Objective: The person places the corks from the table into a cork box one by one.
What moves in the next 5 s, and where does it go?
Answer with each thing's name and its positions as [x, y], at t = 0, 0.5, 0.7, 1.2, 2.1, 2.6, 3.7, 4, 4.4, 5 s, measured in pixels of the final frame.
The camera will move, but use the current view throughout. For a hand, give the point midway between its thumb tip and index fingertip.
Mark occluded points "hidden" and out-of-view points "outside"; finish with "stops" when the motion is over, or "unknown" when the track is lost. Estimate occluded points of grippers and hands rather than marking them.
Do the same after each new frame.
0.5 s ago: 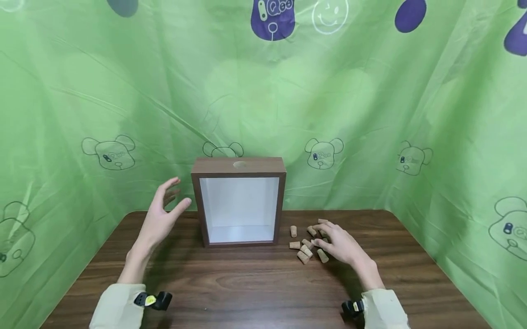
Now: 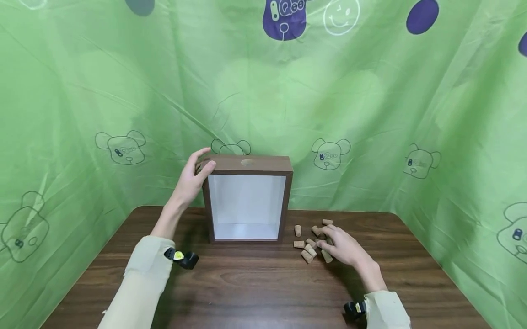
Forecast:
tan cork: [327, 256] [327, 256] [327, 256] [327, 256] [317, 240] [308, 213] [274, 171] [261, 164] [246, 164] [244, 161]
right hand: [317, 238] [316, 239] [321, 244] [323, 256] [315, 243] [305, 218] [272, 176] [257, 167] [244, 162] [241, 159]

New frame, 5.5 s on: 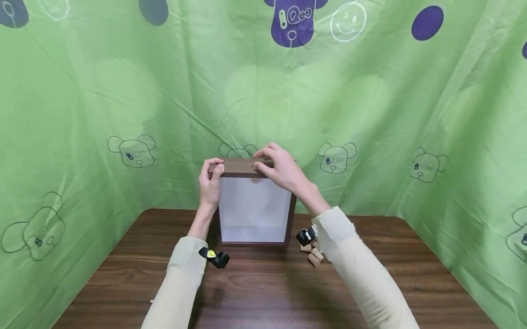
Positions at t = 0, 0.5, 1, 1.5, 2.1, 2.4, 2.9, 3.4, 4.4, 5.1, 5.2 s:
tan cork: [256, 180] [229, 232] stops
tan cork: [338, 247] [338, 247] [338, 247] [338, 247] [338, 247] [338, 247] [338, 247] [338, 247] [337, 239] [331, 217] [329, 212]
right hand: [252, 162] [273, 167] [295, 175] [314, 184] [328, 203] [333, 211] [335, 227] [337, 240] [338, 244] [331, 220] [330, 216]

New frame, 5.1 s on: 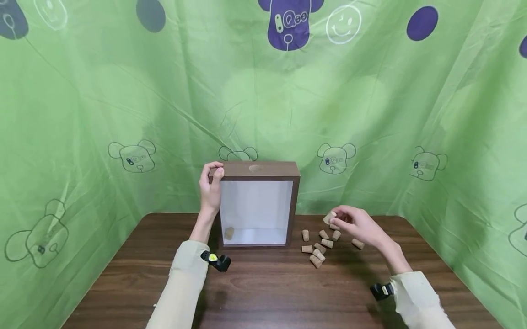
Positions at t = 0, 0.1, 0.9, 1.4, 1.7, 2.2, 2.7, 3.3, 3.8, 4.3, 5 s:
tan cork: [329, 218] [327, 213] [301, 164] [270, 160] [261, 163] [255, 165] [264, 229] stops
right hand: [331, 221] [330, 217] [303, 166] [269, 161] [259, 164] [254, 164] [268, 164] [304, 168] [322, 182] [338, 201] [353, 225]

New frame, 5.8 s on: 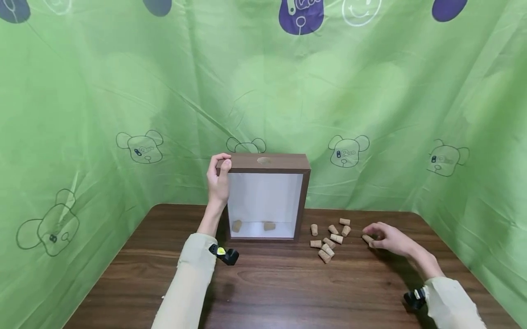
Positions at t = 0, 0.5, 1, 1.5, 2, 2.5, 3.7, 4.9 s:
tan cork: [368, 239] [366, 240] [365, 234] [359, 216] [351, 200] [343, 183] [289, 158] [267, 173]
right hand: [367, 240] [366, 243] [364, 234] [359, 216] [351, 201] [342, 184] [287, 160] [259, 152]

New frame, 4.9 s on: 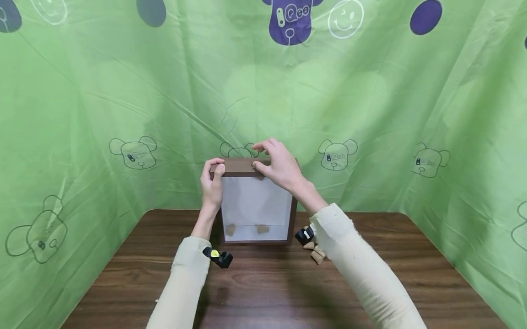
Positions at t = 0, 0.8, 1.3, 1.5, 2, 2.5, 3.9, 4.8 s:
tan cork: [259, 176] [245, 228] stops
tan cork: [336, 231] [336, 231] [336, 231] [336, 231] [336, 231] [336, 231] [338, 231] [338, 221]
right hand: [252, 156] [280, 160] [294, 164] [300, 165] [315, 177] [327, 193] [337, 230] [338, 223]

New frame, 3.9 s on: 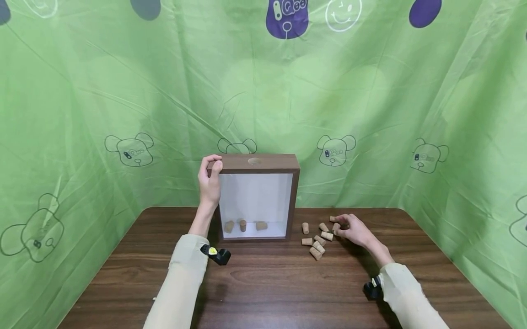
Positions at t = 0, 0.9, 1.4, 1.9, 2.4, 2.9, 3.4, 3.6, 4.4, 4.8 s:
tan cork: [336, 227] [337, 217] [333, 205] [328, 190] [319, 176] [303, 164] [282, 157] [276, 156] [262, 152] [256, 153]
right hand: [335, 227] [336, 219] [332, 206] [328, 193] [320, 178] [303, 165] [282, 159] [275, 157] [259, 152] [254, 152]

